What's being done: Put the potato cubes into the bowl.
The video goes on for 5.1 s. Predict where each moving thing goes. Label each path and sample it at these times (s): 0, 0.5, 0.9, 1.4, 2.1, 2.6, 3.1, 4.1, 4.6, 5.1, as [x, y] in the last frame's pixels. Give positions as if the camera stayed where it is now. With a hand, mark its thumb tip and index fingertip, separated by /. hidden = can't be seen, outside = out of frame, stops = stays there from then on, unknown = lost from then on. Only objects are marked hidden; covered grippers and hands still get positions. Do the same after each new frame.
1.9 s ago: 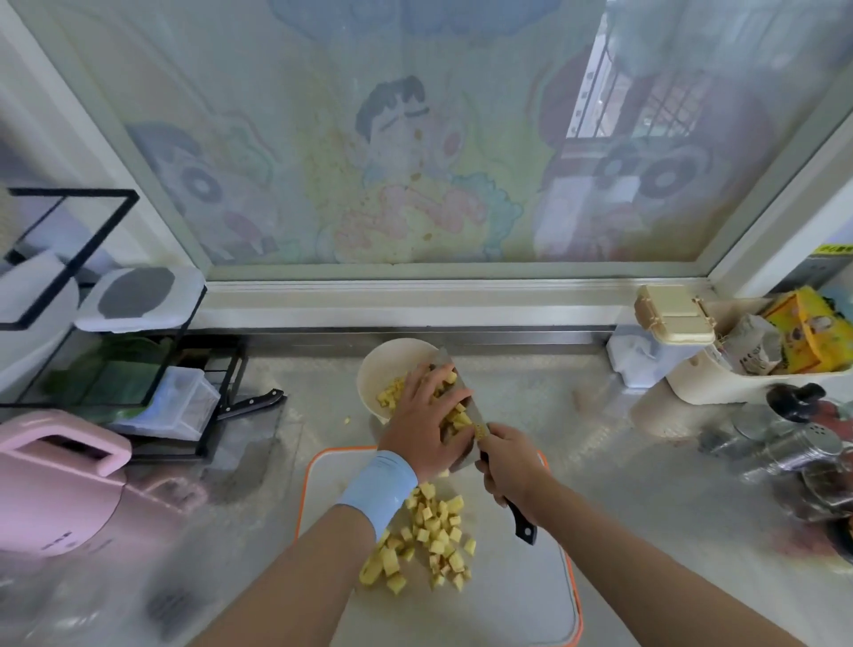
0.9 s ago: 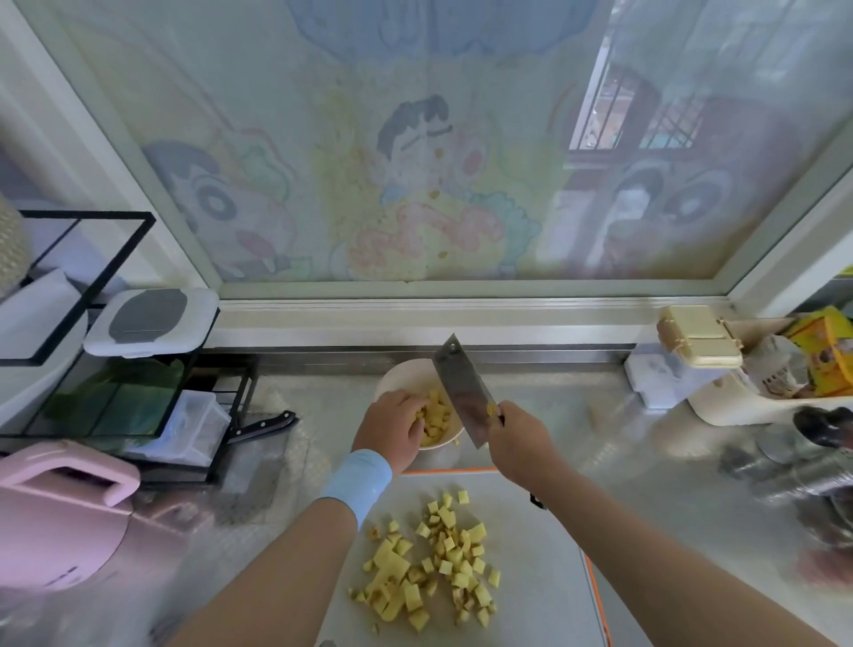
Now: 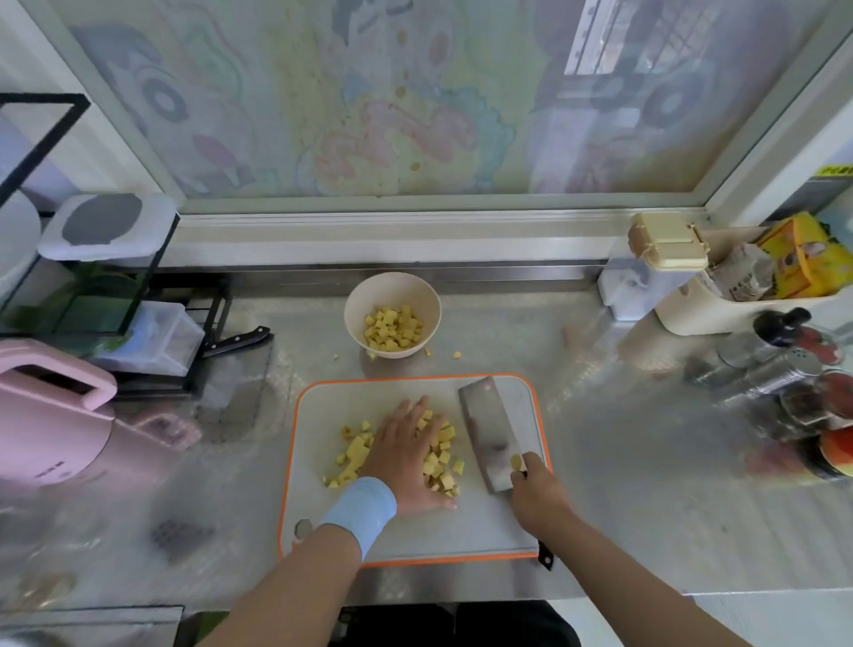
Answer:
cleaver with black handle: [494, 447] [452, 467] [444, 449] [428, 341] [421, 293] [428, 290] [450, 383] [441, 467] [418, 472] [412, 469]
bunch of potato cubes: [440, 456] [430, 446] [424, 427] [416, 324] [406, 323] [392, 324] stops
bunch of potato cubes: [359, 451] [359, 451] [359, 451] [359, 451] [359, 451] [359, 451] [359, 451] [397, 476] [389, 466] [390, 450]
left hand: [453, 498]/[442, 413] [460, 458]/[431, 399] [450, 439]/[432, 393] [430, 329]/[422, 294] [398, 302]/[399, 285] [391, 336]/[407, 323] [393, 428]/[387, 399] [416, 499]/[386, 433] [415, 477]/[383, 421] [414, 461]/[392, 413]
right hand: [519, 476]/[518, 479] [461, 487]/[461, 496] [460, 458]/[458, 478] [447, 350]/[440, 367] [443, 303]/[442, 318] [450, 308]/[448, 320] [480, 396]/[477, 417] [455, 494]/[454, 499] [428, 498]/[423, 506] [420, 483]/[426, 501]

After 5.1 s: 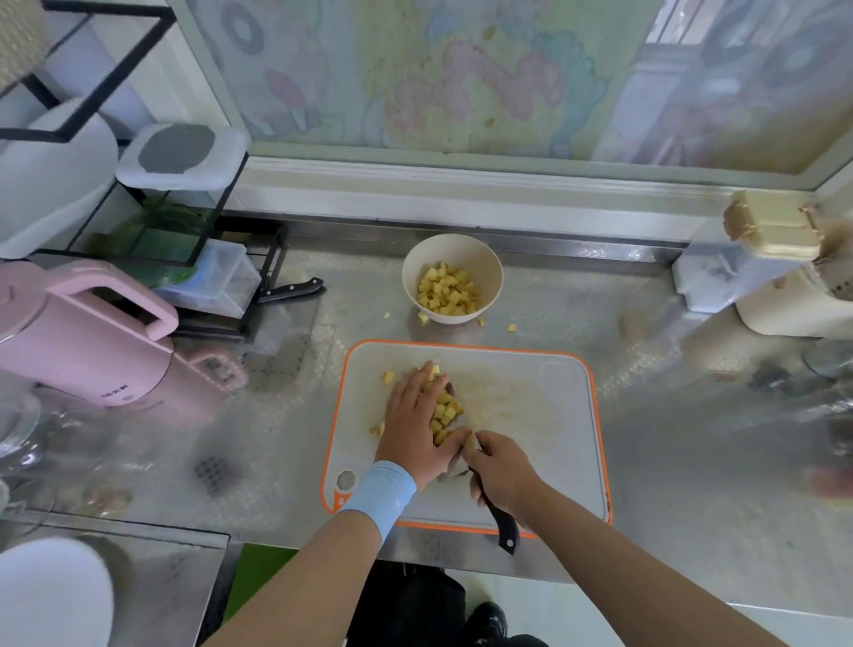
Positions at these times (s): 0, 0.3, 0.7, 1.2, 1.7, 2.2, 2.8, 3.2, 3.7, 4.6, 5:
cleaver with black handle: [461, 434] [480, 354] [487, 254] [475, 231] [475, 223] [468, 228] [476, 244] [469, 350] [470, 444] [427, 440] [464, 303]
bunch of potato cubes: [444, 411] [461, 338] [474, 252] [458, 273] [452, 281] stops
small bunch of potato chunks: hidden [405, 452] [405, 452] [405, 452] [405, 452] [405, 452] [405, 452] [405, 452] [411, 443] [419, 423] [450, 287]
left hand: [464, 426]/[445, 375] [480, 351]/[465, 302] [486, 262]/[476, 221] [455, 258]/[455, 235] [466, 279]/[472, 258] [440, 244]/[452, 216] [398, 290]/[411, 280] [401, 394]/[408, 372] [426, 460]/[411, 403] [436, 421]/[429, 385] [461, 288]/[461, 257]
right hand: [469, 449]/[473, 468] [490, 364]/[485, 391] [496, 275]/[492, 297] [499, 270]/[498, 282] [501, 267]/[494, 276] [499, 268]/[496, 278] [510, 279]/[508, 294] [507, 368]/[514, 391] [486, 477]/[493, 483] [437, 472]/[433, 477] [461, 334]/[457, 341]

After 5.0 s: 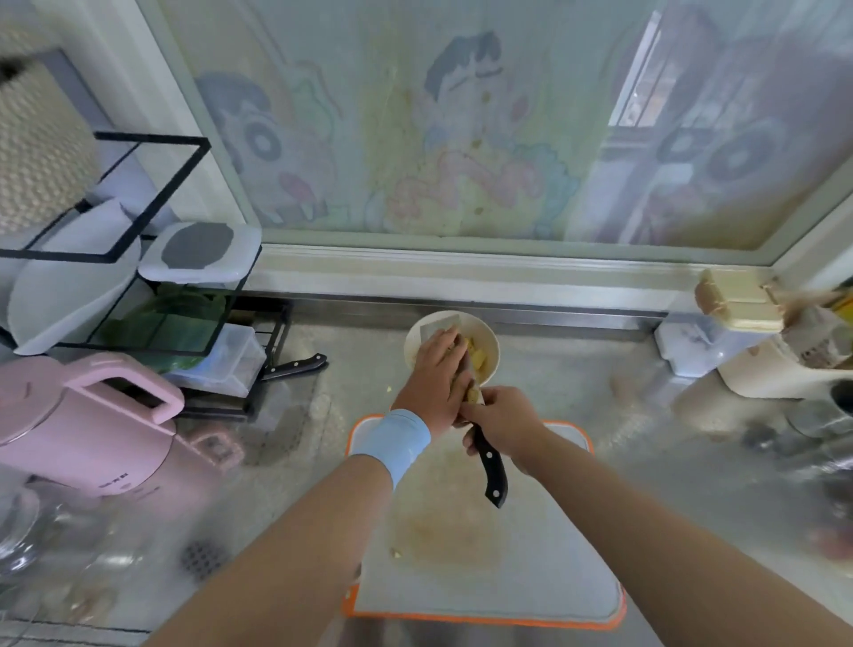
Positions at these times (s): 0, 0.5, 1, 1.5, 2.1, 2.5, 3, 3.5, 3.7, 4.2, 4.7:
cleaver with black handle: [469, 387] [495, 339] [505, 435] [493, 512] [474, 492] stops
small potato piece: [425, 389] [425, 389] [425, 389] [425, 389] [425, 389] [410, 391] [391, 393] [384, 407] [373, 443] hidden hidden
left hand: [463, 367]/[462, 337] [443, 353]/[449, 330] [439, 374]/[442, 358] [458, 485]/[462, 465] [418, 394]/[414, 382] [431, 387]/[418, 384] [380, 397]/[391, 396] [387, 415]/[388, 409] [375, 451]/[383, 446] [369, 503]/[391, 498] outside
right hand: [466, 413]/[462, 419] [509, 364]/[507, 375] [547, 436]/[560, 457] [522, 500]/[507, 501] [506, 403]/[506, 390] [473, 387]/[479, 392] [461, 414]/[458, 411] [414, 500]/[390, 500] [393, 532]/[389, 525] [422, 533]/[417, 533] [385, 645]/[374, 646]

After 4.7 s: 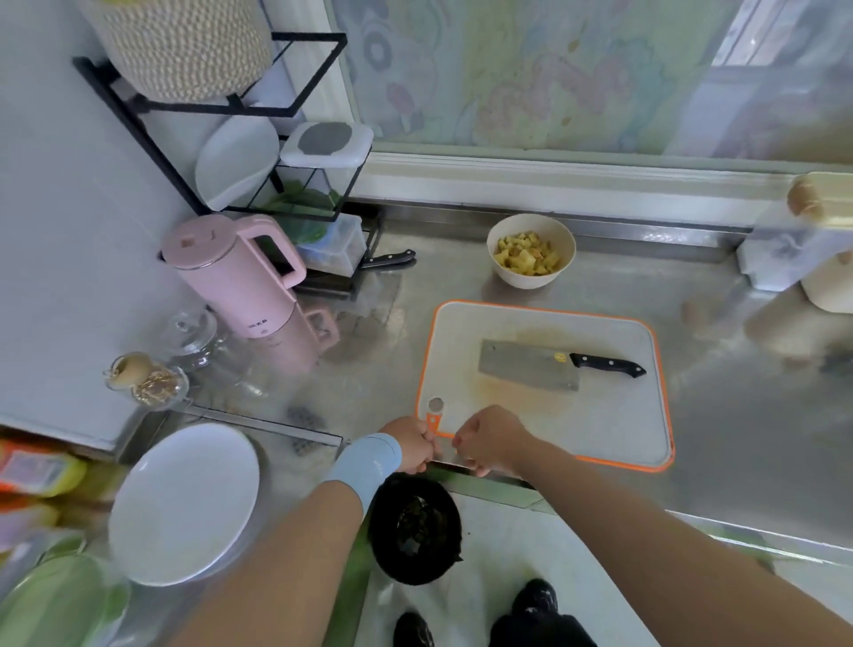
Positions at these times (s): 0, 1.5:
left hand: [423, 451]/[434, 454] [511, 361]/[511, 337]
right hand: [465, 445]/[456, 445] [614, 378]/[584, 354]

